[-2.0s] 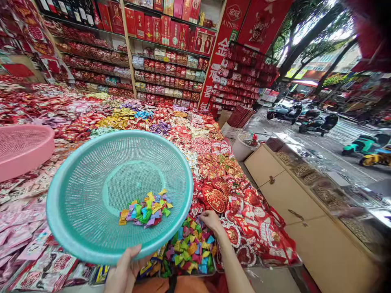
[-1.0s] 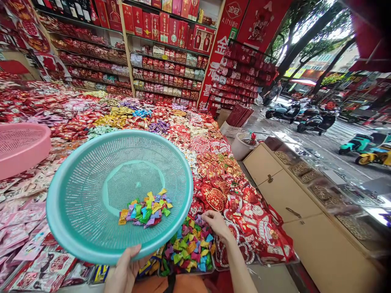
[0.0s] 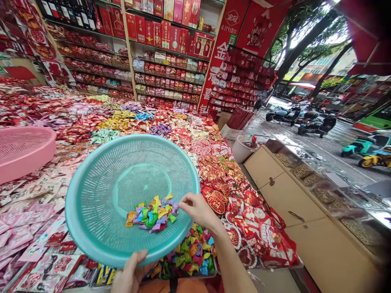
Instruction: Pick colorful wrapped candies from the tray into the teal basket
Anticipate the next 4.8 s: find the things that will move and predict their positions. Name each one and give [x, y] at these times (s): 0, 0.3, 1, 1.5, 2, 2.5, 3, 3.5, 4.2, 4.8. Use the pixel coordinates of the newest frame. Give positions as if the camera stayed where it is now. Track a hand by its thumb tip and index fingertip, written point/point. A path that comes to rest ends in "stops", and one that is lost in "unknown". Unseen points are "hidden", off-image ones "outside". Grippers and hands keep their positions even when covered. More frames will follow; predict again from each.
teal plastic basket: [133, 200] [134, 199] [125, 197] [124, 198] [125, 198] [126, 198] [128, 199] [126, 199] stops
pink wrapped candy: hidden hidden hidden hidden hidden [201, 226] [189, 204] hidden hidden hidden
left hand: [148, 249]/[143, 237] [151, 250]/[144, 236] [148, 249]/[141, 230] [148, 249]/[140, 229] [148, 249]/[141, 229] [148, 247]/[143, 233] [146, 248]/[141, 234] [144, 249]/[141, 237] [146, 251]/[142, 235] [147, 247]/[141, 232]
right hand: [179, 203]/[180, 209] [173, 210]/[173, 216] [208, 225]/[203, 221] [207, 227]/[203, 225] [207, 229]/[203, 228] [205, 226]/[203, 227] [191, 197]/[192, 204] [180, 200]/[179, 205] [200, 220]/[200, 219] [203, 217]/[204, 221]

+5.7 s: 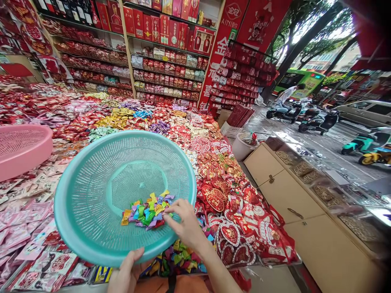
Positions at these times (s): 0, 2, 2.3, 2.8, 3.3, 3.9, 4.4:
teal plastic basket: [125, 198] [128, 200] [118, 201] [101, 197] [110, 189] [108, 189] [115, 185]
left hand: [143, 246]/[140, 249] [142, 247]/[138, 252] [142, 249]/[136, 237] [139, 248]/[133, 229] [143, 241]/[139, 220] [142, 239]/[138, 218] [145, 236]/[141, 224]
right hand: [164, 214]/[163, 215] [158, 211]/[153, 213] [191, 197]/[187, 190] [205, 220]/[202, 221] [193, 215]/[192, 214] [185, 216]/[187, 215] [200, 196]/[199, 200]

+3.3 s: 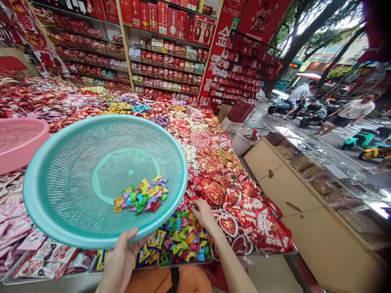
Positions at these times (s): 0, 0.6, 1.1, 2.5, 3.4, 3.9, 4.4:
teal plastic basket: [106, 181] [105, 181] [112, 177] [96, 176] [105, 182] [135, 182] [126, 182]
left hand: [142, 230]/[138, 211] [140, 229]/[136, 210] [143, 226]/[139, 215] [134, 222]/[131, 207] [138, 228]/[134, 212] [150, 230]/[147, 231] unknown
right hand: [192, 207]/[190, 206] [184, 208]/[186, 207] [197, 188]/[197, 191] [189, 208]/[184, 209] [193, 201]/[191, 204] [158, 194]/[155, 197] [145, 199]/[141, 197]

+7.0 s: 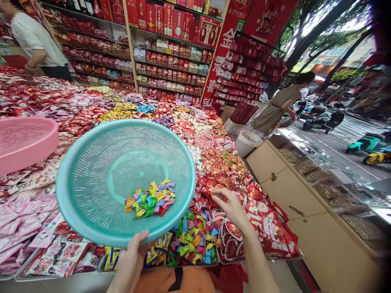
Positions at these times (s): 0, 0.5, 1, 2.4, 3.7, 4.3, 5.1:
teal plastic basket: [126, 182] [105, 182] [115, 182] [111, 182] [139, 177] [143, 178] [142, 177]
yellow-orange wrapped candy: hidden hidden hidden hidden [208, 216] [199, 222] [189, 234]
left hand: [151, 232]/[147, 224] [142, 230]/[137, 215] [146, 232]/[140, 213] [145, 231]/[138, 214] [153, 211]/[153, 199] [154, 209]/[153, 198] [185, 231]/[188, 227]
right hand: [212, 196]/[210, 196] [209, 220]/[208, 219] [213, 212]/[213, 217] [207, 217]/[206, 218] [211, 216]/[212, 221] [201, 220]/[203, 224] [192, 236]/[194, 239]

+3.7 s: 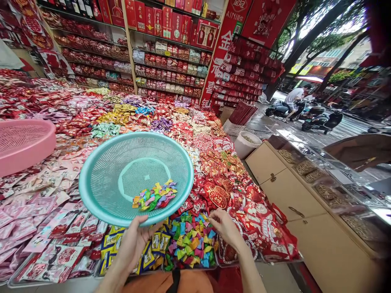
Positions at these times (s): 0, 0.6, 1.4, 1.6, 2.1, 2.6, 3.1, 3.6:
yellow-orange wrapped candy: [206, 218] [197, 225] [186, 237] [187, 237] [184, 231] [155, 195] hidden hidden
left hand: [150, 214]/[150, 201] [151, 211]/[151, 200] [182, 234]/[185, 230] [184, 234]/[186, 238] [179, 226]/[182, 231] [153, 198]/[154, 197] [150, 198]/[152, 201] [156, 205]/[161, 197]
right hand: [210, 218]/[210, 223] [199, 222]/[201, 227] [189, 239]/[192, 242] [189, 240]/[192, 243] [188, 229]/[193, 233] [212, 220]/[210, 222] [193, 227]/[192, 226] [191, 226]/[190, 230]

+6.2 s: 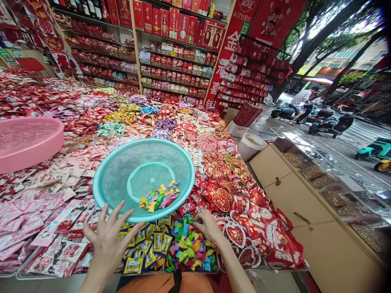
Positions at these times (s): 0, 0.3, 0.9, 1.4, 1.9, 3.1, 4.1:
green wrapped candy: hidden hidden [179, 234] [173, 229] hidden hidden hidden
left hand: [134, 223]/[134, 211] [134, 222]/[134, 211] [169, 234]/[176, 234] [164, 229]/[168, 228] [146, 200]/[147, 204] [146, 208]/[148, 206] [145, 206]/[147, 205]
right hand: [194, 223]/[194, 223] [198, 219]/[199, 222] [180, 236]/[183, 238] [182, 231]/[183, 230] [202, 218]/[202, 223] [201, 214]/[202, 217] [206, 211]/[203, 210]

